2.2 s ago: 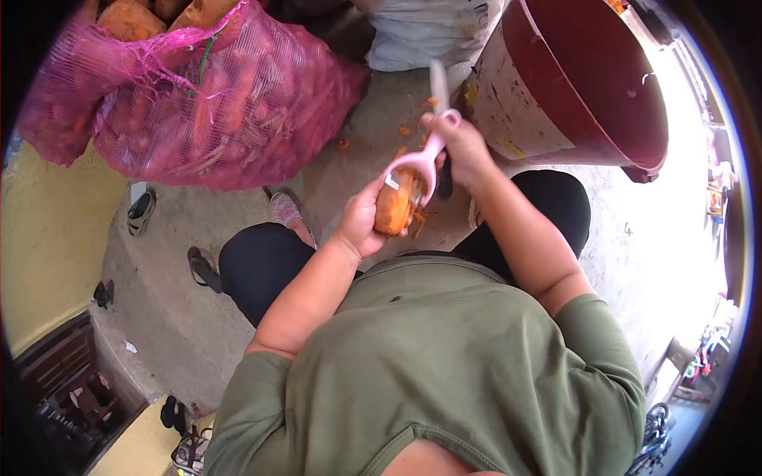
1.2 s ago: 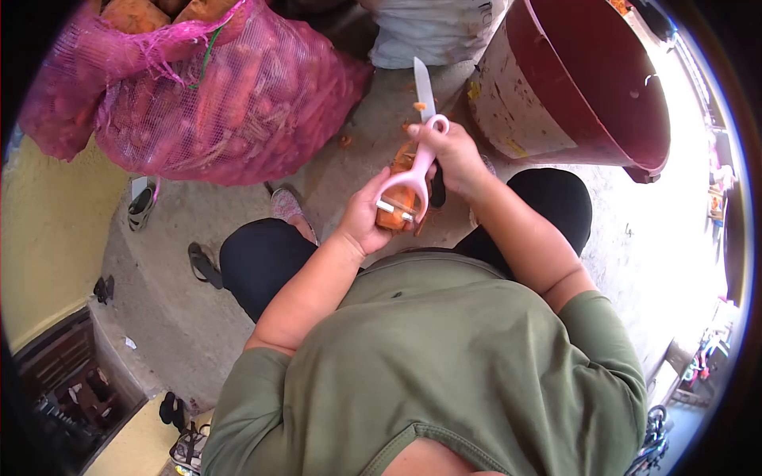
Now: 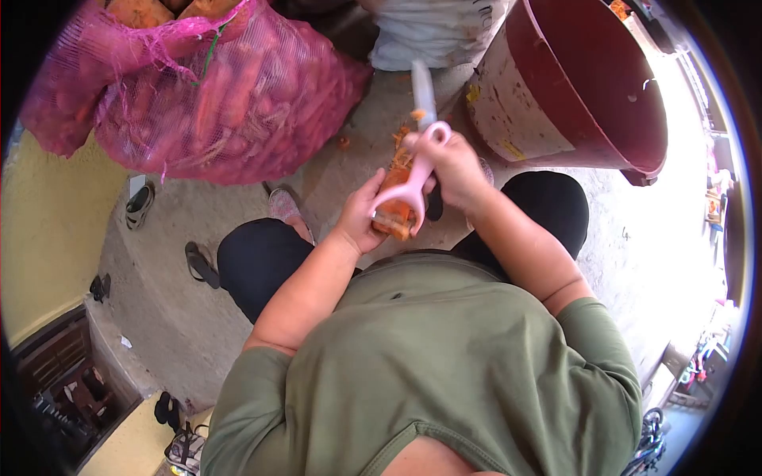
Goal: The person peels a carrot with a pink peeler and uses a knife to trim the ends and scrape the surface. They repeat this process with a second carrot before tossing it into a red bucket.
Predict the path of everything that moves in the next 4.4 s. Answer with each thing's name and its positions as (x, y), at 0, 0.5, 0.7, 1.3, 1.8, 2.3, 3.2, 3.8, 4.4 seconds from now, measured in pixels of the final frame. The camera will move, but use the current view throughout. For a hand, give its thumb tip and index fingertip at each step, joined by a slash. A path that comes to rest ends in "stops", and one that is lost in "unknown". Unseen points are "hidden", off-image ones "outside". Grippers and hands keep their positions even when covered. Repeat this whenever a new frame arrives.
pink peeler: (414, 183) (427, 148) (420, 169) (440, 132) (420, 173) (430, 152) (414, 184) (431, 150) (437, 135)
black-handled knife: (425, 112) (447, 96) (433, 103) (457, 145) (428, 107) (443, 103) (419, 117) (449, 96) (454, 148)
left hand: (379, 167)/(409, 174) (381, 178)/(408, 184) (382, 171)/(409, 177) (386, 181)/(410, 187) (388, 177)/(412, 179) (386, 180)/(410, 190) (391, 179)/(415, 183) (386, 176)/(411, 184) (390, 182)/(413, 191)
right hand: (411, 134)/(417, 142) (430, 110)/(435, 120) (417, 126)/(422, 133) (447, 95)/(454, 106) (414, 129)/(422, 141) (429, 112)/(435, 122) (408, 139)/(416, 149) (433, 111)/(439, 123) (442, 100)/(447, 111)

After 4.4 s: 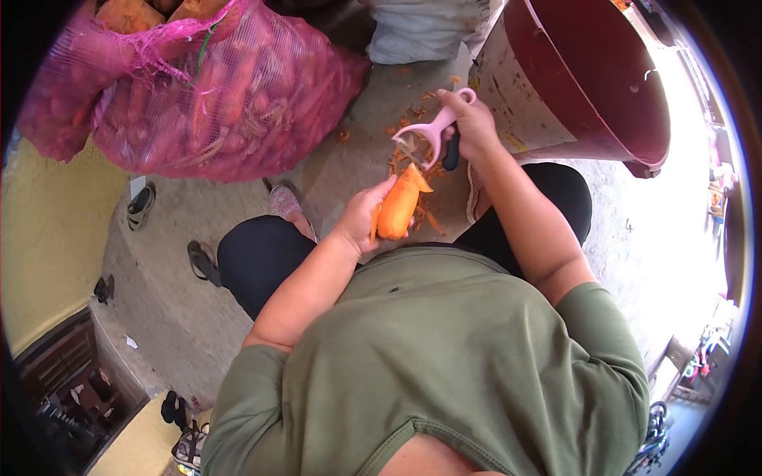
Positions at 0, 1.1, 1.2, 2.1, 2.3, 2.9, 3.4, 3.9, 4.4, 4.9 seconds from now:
split orange carrot: (400, 202) (403, 194) (403, 196) (398, 183) (396, 192) (396, 199) (395, 191) (401, 186) (370, 168) (373, 168)
pink peeler: (436, 127) (437, 129) (437, 131) (436, 133) (444, 123) (422, 154) (418, 140) (426, 138) (441, 165) (430, 179)
black-handled knife: (454, 140) (455, 143) (458, 85) (457, 88) (469, 83) (435, 99) (445, 101) (415, 108) (414, 162) (404, 162)
left hand: (389, 176)/(413, 185) (413, 205)/(415, 183) (417, 211)/(415, 181) (412, 203)/(403, 171) (390, 170)/(408, 167) (380, 165)/(407, 177) (394, 179)/(407, 163) (405, 181)/(414, 166) (386, 173)/(383, 153) (387, 184)/(374, 166)
right hand: (440, 92)/(446, 103) (443, 90)/(449, 103) (438, 97)/(444, 109) (440, 96)/(446, 106) (454, 86)/(459, 100) (420, 113)/(428, 122) (429, 103)/(431, 120) (413, 113)/(405, 128) (420, 173)/(440, 169) (426, 171)/(441, 174)

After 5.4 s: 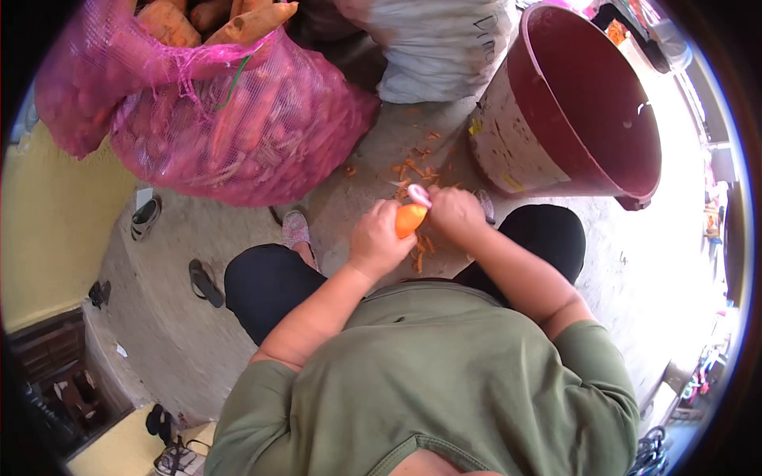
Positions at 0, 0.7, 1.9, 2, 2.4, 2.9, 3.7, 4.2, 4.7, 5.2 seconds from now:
split orange carrot: (408, 219) (409, 216) (381, 195) (382, 195) (380, 198) (387, 210) stops
pink peeler: (420, 196) (433, 194) (438, 201) (439, 199) (443, 201) (428, 219) (430, 191) (412, 215) (407, 213) (418, 212)
black-handled knife: (406, 188) (416, 189) (418, 180) (417, 178) (419, 182) (411, 210) (414, 181) (398, 204) stops
left hand: (409, 224)/(395, 206) (405, 223)/(398, 202) (373, 191)/(381, 183) (374, 191)/(381, 183) (371, 196)/(375, 183) (406, 221)/(403, 208) (408, 223)/(392, 204) stops
right hand: (427, 207)/(434, 203) (445, 203)/(449, 200) (417, 194)/(413, 206) (419, 188)/(414, 203) (416, 201)/(421, 210) (421, 223)/(436, 219) (431, 202)/(432, 194) (423, 221)/(428, 213) (419, 214)/(423, 209) (417, 219)/(421, 205)

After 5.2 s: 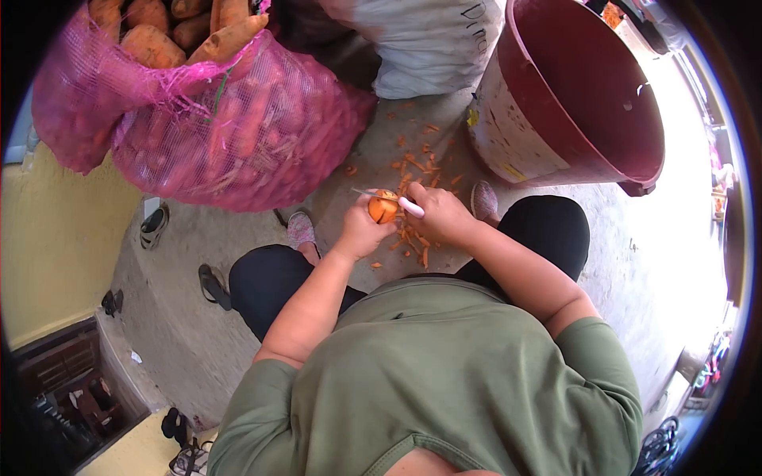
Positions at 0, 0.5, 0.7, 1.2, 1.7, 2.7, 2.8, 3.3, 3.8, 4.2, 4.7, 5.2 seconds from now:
split orange carrot: (382, 207) (383, 206) (389, 209) (371, 201) (392, 220) (355, 189) (352, 188) (347, 190) (354, 191) (350, 188) stops
pink peeler: (412, 208) (403, 215) (422, 187) (415, 230) (431, 182) (427, 208) (429, 207) (420, 201) (403, 215) (400, 206) (410, 214) (401, 211)
black-handled knife: (388, 199) (377, 195) (406, 181) (396, 207) (414, 180) (398, 199) (398, 197) (397, 195) (384, 200) (381, 200) (385, 197) (380, 187)
left hand: (398, 219)/(386, 199) (401, 220)/(387, 205) (400, 224)/(395, 203) (387, 211)/(385, 194) (408, 230)/(404, 212) (357, 178)/(358, 163) (355, 178)/(357, 163) (342, 179)/(356, 171) (333, 173)/(354, 171) (334, 175)/(355, 168) (352, 178)/(353, 167) (360, 177)/(356, 171)
right hand: (411, 215)/(415, 201) (415, 215)/(424, 205) (420, 203)/(426, 197) (415, 223)/(427, 216) (416, 201)/(422, 193) (403, 217)/(411, 229) (405, 218)/(414, 232) (412, 218)/(417, 207) (398, 230)/(403, 215) (388, 230)/(396, 229) (400, 227)/(402, 204) (409, 226)/(418, 216)

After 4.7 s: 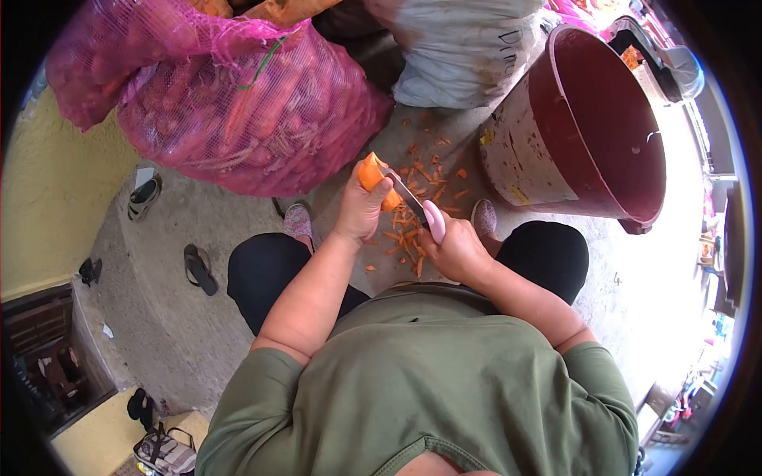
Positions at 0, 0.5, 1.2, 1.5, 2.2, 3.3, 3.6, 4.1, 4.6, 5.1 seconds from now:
split orange carrot: (377, 180) (380, 183) (377, 184) (380, 191) (386, 200) (393, 190) (390, 193) (382, 189) (373, 180) (379, 190)
pink peeler: (435, 223) (426, 219) (408, 215) (449, 211) (448, 214) (422, 213) (439, 215) (440, 223) (424, 228) (403, 221)
black-handled knife: (412, 202) (409, 192) (398, 194) (427, 192) (422, 200) (402, 180) (424, 188) (414, 208) (401, 199) (392, 200)
left hand: (386, 178)/(385, 167) (393, 178)/(386, 171) (370, 167)/(380, 168) (364, 172)/(389, 178) (379, 179)/(402, 188) (409, 187)/(396, 181) (368, 172)/(398, 180) (347, 168)/(389, 171) (366, 173)/(378, 166) (359, 168)/(379, 173)
right hand: (424, 234)/(427, 211) (433, 235)/(442, 226) (417, 228)/(425, 217) (430, 222)/(431, 225) (432, 233)/(436, 233) (422, 224)/(433, 218) (420, 211)/(418, 220) (420, 241)/(425, 234) (418, 240)/(429, 229) (407, 232)/(416, 224)

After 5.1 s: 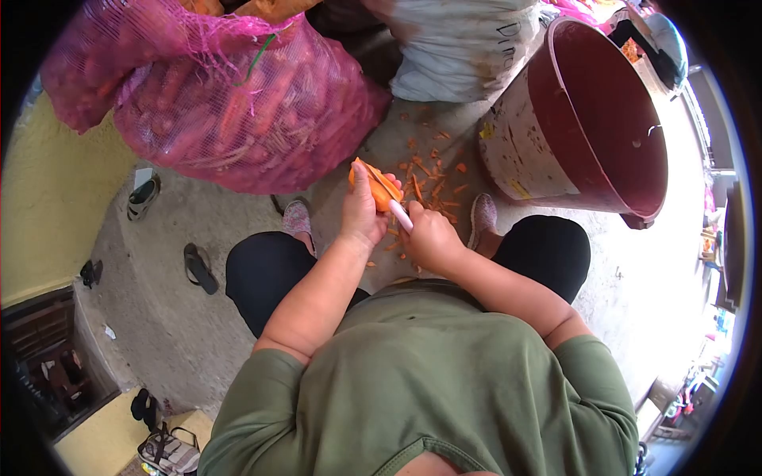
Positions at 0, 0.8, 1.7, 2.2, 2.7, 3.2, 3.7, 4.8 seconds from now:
split orange carrot: (376, 186) (373, 187) (369, 189) (375, 191) (385, 199) (552, 131) hidden hidden
pink peeler: (401, 217) (432, 217) (437, 204) (409, 226) (408, 216) (435, 207) (435, 198) (460, 182)
black-handled knife: (389, 195) (407, 207) (416, 176) (397, 204) (394, 196) (408, 188) (421, 181) (488, 126)
left hand: (355, 163)/(376, 168) (354, 160)/(375, 166) (343, 165)/(369, 171) (351, 168)/(367, 176) (368, 183)/(381, 186) (555, 90)/(556, 116) outside (395, 196)/(416, 205)
right hand: (405, 228)/(414, 219) (416, 238)/(423, 240) (431, 215)/(441, 208) (420, 228)/(428, 220) (425, 219)/(430, 207) (441, 227)/(448, 226) (427, 220)/(435, 199) (462, 161)/(460, 166)

